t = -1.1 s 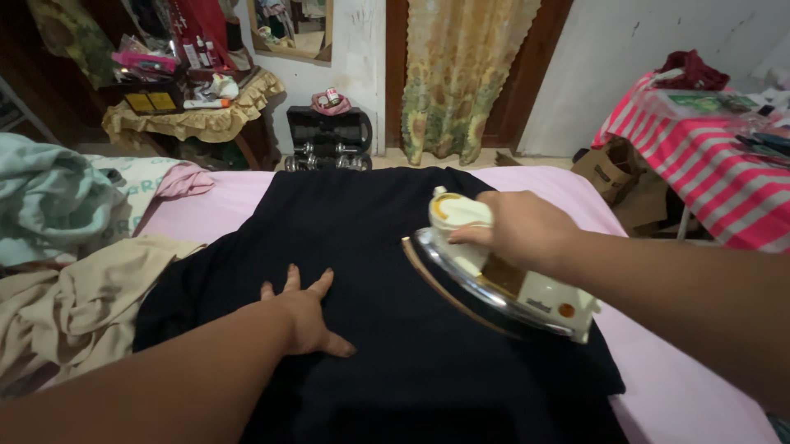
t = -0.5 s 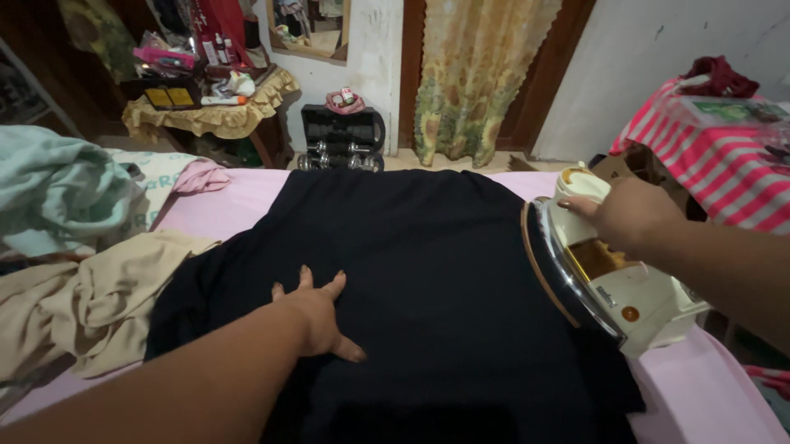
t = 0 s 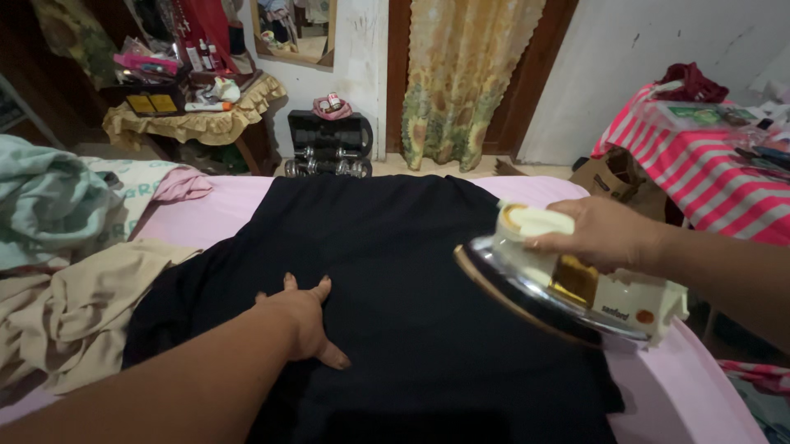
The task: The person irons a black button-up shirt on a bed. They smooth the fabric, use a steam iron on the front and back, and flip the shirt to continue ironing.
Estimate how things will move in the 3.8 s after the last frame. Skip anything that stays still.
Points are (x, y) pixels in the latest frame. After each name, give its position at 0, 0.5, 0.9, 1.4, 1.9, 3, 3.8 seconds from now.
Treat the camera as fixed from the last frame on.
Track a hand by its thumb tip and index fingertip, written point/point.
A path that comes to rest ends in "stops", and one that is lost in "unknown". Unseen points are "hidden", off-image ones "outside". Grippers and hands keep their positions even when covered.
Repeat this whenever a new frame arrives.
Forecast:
cream and chrome steam iron: (571, 281) (542, 278) (519, 273) (507, 278) (480, 286) (508, 290) (643, 279)
left hand: (347, 372)/(327, 281) (348, 371)/(326, 280) (348, 374)/(327, 280) (348, 374)/(327, 278) (342, 378)/(297, 284) (317, 348)/(299, 317) (288, 326)/(292, 316)
right hand: (523, 243)/(540, 240) (490, 230)/(515, 230) (470, 236)/(495, 226) (453, 242)/(477, 237) (430, 268)/(445, 257) (455, 253)/(487, 239) (608, 216)/(658, 244)

